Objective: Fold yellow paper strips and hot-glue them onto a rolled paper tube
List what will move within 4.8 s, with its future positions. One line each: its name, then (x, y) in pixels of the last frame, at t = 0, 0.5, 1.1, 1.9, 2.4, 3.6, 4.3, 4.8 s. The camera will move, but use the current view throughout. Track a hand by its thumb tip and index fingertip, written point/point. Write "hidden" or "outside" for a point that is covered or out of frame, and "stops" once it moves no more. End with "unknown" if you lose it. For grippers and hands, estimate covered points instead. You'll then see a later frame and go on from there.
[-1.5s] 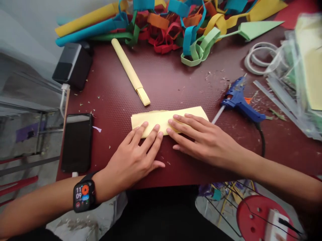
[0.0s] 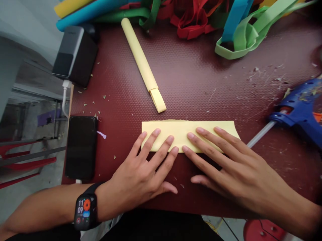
yellow folded paper strip: (189, 136) (188, 136) (186, 140) (192, 140) (197, 143) (196, 143) (188, 137) (190, 133)
left hand: (177, 189)/(176, 149) (177, 187)/(174, 148) (152, 170)/(147, 149) (153, 171)/(147, 154) (153, 171)/(145, 157) (157, 151)/(158, 140) (148, 146)/(159, 140) (168, 170)/(172, 150)
right hand: (193, 170)/(185, 149) (191, 169)/(185, 149) (188, 168)/(178, 150) (178, 168)/(168, 153) (202, 172)/(195, 158) (197, 160)/(190, 140) (209, 141)/(194, 135) (212, 132)/(192, 126)

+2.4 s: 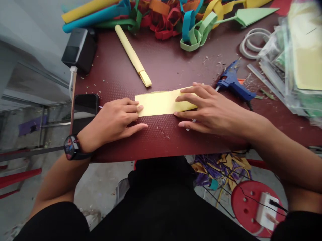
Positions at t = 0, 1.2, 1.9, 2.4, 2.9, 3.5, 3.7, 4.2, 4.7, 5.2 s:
yellow folded paper strip: (174, 102) (174, 102) (167, 98) (169, 97) (172, 95) (170, 98) (170, 98) (169, 98) (169, 97) (170, 94)
left hand: (146, 126)/(139, 123) (148, 114)/(148, 108) (141, 108)/(148, 103) (157, 127)/(158, 111) (162, 133)/(158, 110) (165, 136)/(157, 109) (165, 136)/(156, 108) (165, 135)/(156, 107) (163, 131)/(156, 107) (159, 126)/(156, 106)
right hand: (180, 123)/(176, 118) (175, 113)/(170, 103) (181, 98)/(173, 100) (183, 93)/(171, 94) (168, 118)/(160, 107) (166, 122)/(159, 110) (166, 123)/(158, 111) (166, 121)/(158, 110) (164, 121)/(158, 107) (163, 118)/(159, 108)

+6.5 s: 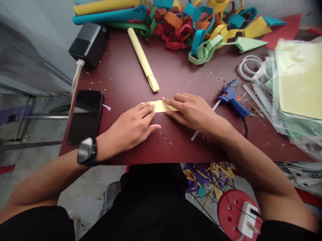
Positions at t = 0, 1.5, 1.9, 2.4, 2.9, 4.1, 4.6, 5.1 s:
yellow folded paper strip: (168, 105) (165, 106) (165, 105) (169, 106) (172, 103) (175, 104) stops
left hand: (158, 126)/(157, 111) (157, 111)/(152, 108) (152, 105)/(149, 109) (152, 107)/(155, 108) (160, 127)/(157, 110) (169, 143)/(161, 116) stops
right hand: (166, 110)/(162, 100) (171, 107)/(167, 105) (170, 108)/(169, 110) (177, 103)/(180, 108) (178, 104)/(172, 101) (165, 122)/(163, 114) (166, 121)/(163, 111) (166, 119)/(163, 114)

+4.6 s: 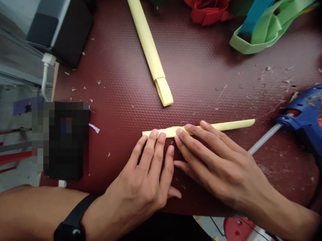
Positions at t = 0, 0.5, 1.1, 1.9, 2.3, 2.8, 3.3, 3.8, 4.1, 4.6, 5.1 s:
yellow folded paper strip: (197, 129) (197, 129) (196, 129) (193, 130) (192, 130) (188, 131) (184, 130) (174, 130) (179, 127) (215, 92) (223, 105)
pale yellow rolled paper tube: (148, 48) (148, 48) (148, 48) (148, 48) (148, 48) (148, 48) (148, 48) (148, 48) (148, 48) (147, 46) (160, 43)
left hand: (181, 187)/(172, 146) (181, 185)/(171, 146) (180, 184)/(171, 147) (177, 169)/(174, 136) (176, 164)/(173, 135) (162, 159)/(145, 148) (154, 140)/(141, 139) (152, 136)/(151, 133) (155, 132)/(154, 137) (168, 98)/(170, 81) (176, 99)/(174, 92)
right hand: (180, 157)/(175, 140) (180, 156)/(175, 143) (180, 155)/(175, 143) (196, 152)/(184, 135) (233, 146)/(229, 124) (227, 144)/(221, 131) (217, 126)/(229, 130) (178, 133)/(177, 120) (190, 126)/(186, 126) (223, 95)/(213, 97) (224, 110)/(226, 112)

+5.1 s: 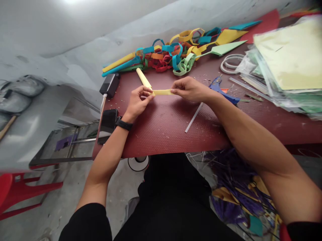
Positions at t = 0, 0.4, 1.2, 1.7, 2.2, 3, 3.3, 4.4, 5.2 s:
yellow folded paper strip: (169, 92) (170, 93) (167, 96) (164, 98) (161, 102) (163, 103) (164, 104) (160, 102) (158, 107)
pale yellow rolled paper tube: (145, 81) (154, 77) (155, 81) (157, 84) (156, 84) (157, 85) (157, 85) (157, 83) (138, 90)
left hand: (154, 96)/(152, 93) (158, 99)/(150, 95) (159, 100)/(155, 94) (162, 104)/(160, 96) (164, 105)/(160, 97) (161, 107)/(162, 102) (161, 108)/(161, 103) (158, 106)/(161, 98) (157, 107)/(158, 108)
right hand: (167, 92)/(175, 95) (171, 92)/(175, 96) (168, 96)/(170, 99) (165, 97)/(167, 100) (163, 101)/(166, 105) (164, 106)/(162, 106) stops

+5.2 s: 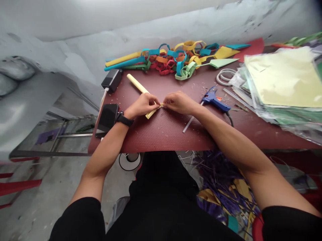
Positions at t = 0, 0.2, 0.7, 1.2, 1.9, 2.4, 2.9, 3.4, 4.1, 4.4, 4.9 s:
yellow folded paper strip: (159, 106) (159, 106) (163, 103) (160, 103) (166, 111) (166, 116) (166, 117) (167, 116) (168, 103) (169, 103) (167, 108)
pale yellow rolled paper tube: (141, 88) (159, 87) (163, 84) (160, 85) (160, 87) (160, 90) (160, 90) (163, 90) (160, 90) stops
left hand: (159, 107)/(159, 108) (159, 106)/(161, 106) (158, 105)/(161, 100) (162, 103)/(160, 104) (162, 117)/(163, 115) (162, 117)/(160, 117) (163, 119)/(163, 121) (164, 119)/(161, 118) (162, 118)/(165, 115) (161, 113)/(166, 114) (160, 116)/(166, 117)
right hand: (163, 105)/(163, 107) (165, 105)/(164, 107) (162, 106)/(164, 106) (162, 103)/(164, 105) (169, 114)/(166, 114) (168, 122)/(168, 120) (168, 125)/(166, 121) (169, 122)/(178, 118) (194, 106)/(192, 94) (208, 105)/(211, 97) (211, 104)/(212, 98)

